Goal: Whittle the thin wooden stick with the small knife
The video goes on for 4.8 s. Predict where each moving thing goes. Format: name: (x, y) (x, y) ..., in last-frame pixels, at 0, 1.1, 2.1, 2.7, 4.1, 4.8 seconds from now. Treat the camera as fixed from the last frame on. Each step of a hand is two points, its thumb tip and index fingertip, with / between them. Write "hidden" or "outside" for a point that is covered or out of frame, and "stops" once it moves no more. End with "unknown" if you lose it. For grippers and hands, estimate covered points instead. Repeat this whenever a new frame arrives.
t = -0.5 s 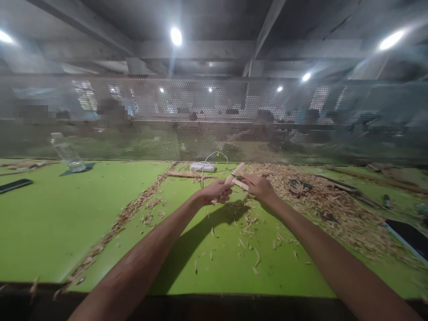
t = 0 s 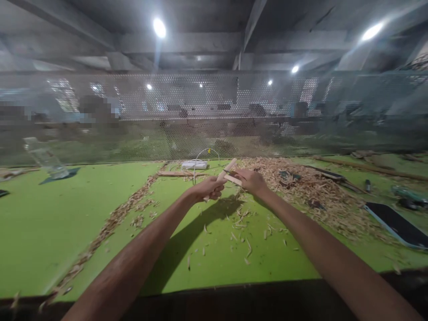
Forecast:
small knife: (233, 173) (230, 176) (267, 169) (237, 176) (263, 165) (242, 171)
left hand: (229, 181)/(221, 184) (231, 180)/(222, 183) (231, 185)/(226, 189) stops
right hand: (237, 176)/(232, 173) (231, 177)/(226, 179) (261, 164)/(259, 169) (239, 177)/(233, 175) (261, 164)/(258, 166) (245, 172)/(241, 171)

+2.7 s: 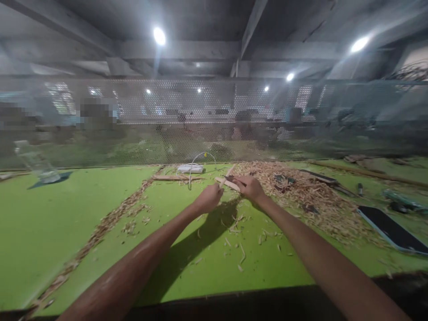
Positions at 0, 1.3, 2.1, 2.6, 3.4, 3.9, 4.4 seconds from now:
small knife: (233, 180) (259, 169) (238, 175) (265, 172) (244, 172) (256, 168) (243, 173)
right hand: (235, 181)/(229, 179) (257, 168)/(254, 171) (241, 176)/(236, 175) (259, 168)/(255, 170) (246, 174)/(243, 173) (253, 170)/(251, 170) (244, 174)/(241, 173)

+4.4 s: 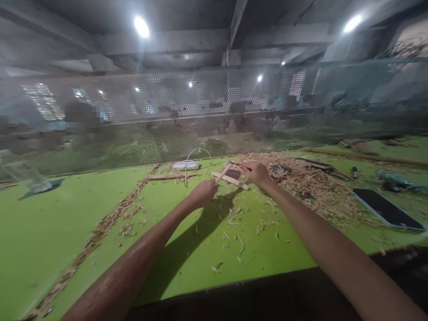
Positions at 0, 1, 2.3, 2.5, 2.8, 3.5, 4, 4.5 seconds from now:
small knife: (239, 165) (260, 160) (261, 166) (251, 162) (237, 166) (232, 169) (252, 162) (230, 169)
left hand: (216, 185)/(215, 191) (219, 184)/(214, 190) (224, 185)/(217, 193) (223, 185)/(212, 193) (224, 186)/(209, 192) (222, 183)/(209, 189) (224, 188)/(209, 192) (218, 182)/(206, 185)
right hand: (240, 166)/(237, 166) (259, 157)/(256, 161) (255, 163)/(254, 168) (251, 160)/(249, 165) (236, 167)/(233, 167) (236, 170)/(231, 167) (252, 163)/(250, 164) (230, 171)/(224, 170)

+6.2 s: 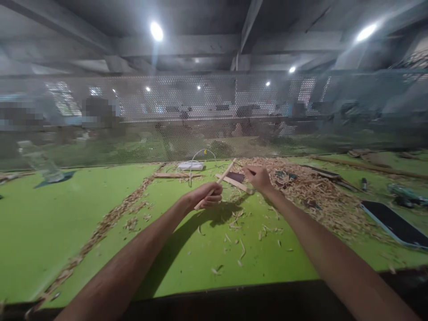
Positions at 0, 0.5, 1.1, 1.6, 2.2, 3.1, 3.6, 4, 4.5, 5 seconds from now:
small knife: (244, 167) (232, 176) (252, 165) (227, 179) (223, 181) (219, 182) (225, 178) (226, 178) (223, 182) (240, 171)
right hand: (244, 168)/(239, 169) (232, 177)/(226, 176) (254, 168)/(252, 168) (228, 178)/(224, 180) (225, 182)/(221, 181) (222, 182)/(218, 183) (228, 179)/(224, 179) (229, 179)/(224, 179) (225, 183)/(222, 181) (241, 174)/(238, 172)

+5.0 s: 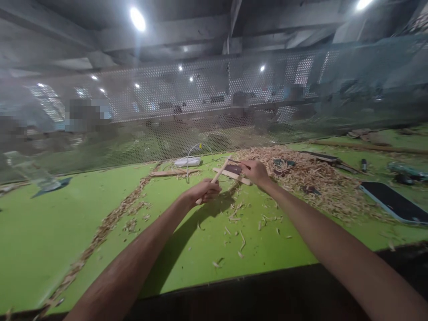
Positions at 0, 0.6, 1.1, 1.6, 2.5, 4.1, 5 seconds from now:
small knife: (237, 162) (247, 156) (235, 165) (252, 159) (240, 157) hidden hidden
right hand: (239, 165)/(236, 164) (246, 159)/(243, 159) (239, 167)/(236, 166) (248, 155)/(248, 161) (232, 161)/(238, 169) unknown

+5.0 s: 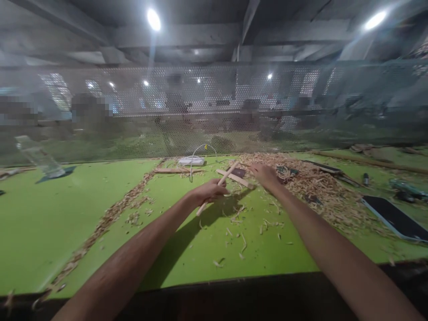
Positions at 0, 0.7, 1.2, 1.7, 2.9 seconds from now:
small knife: hidden (232, 168) (236, 165) (260, 162) (227, 172)

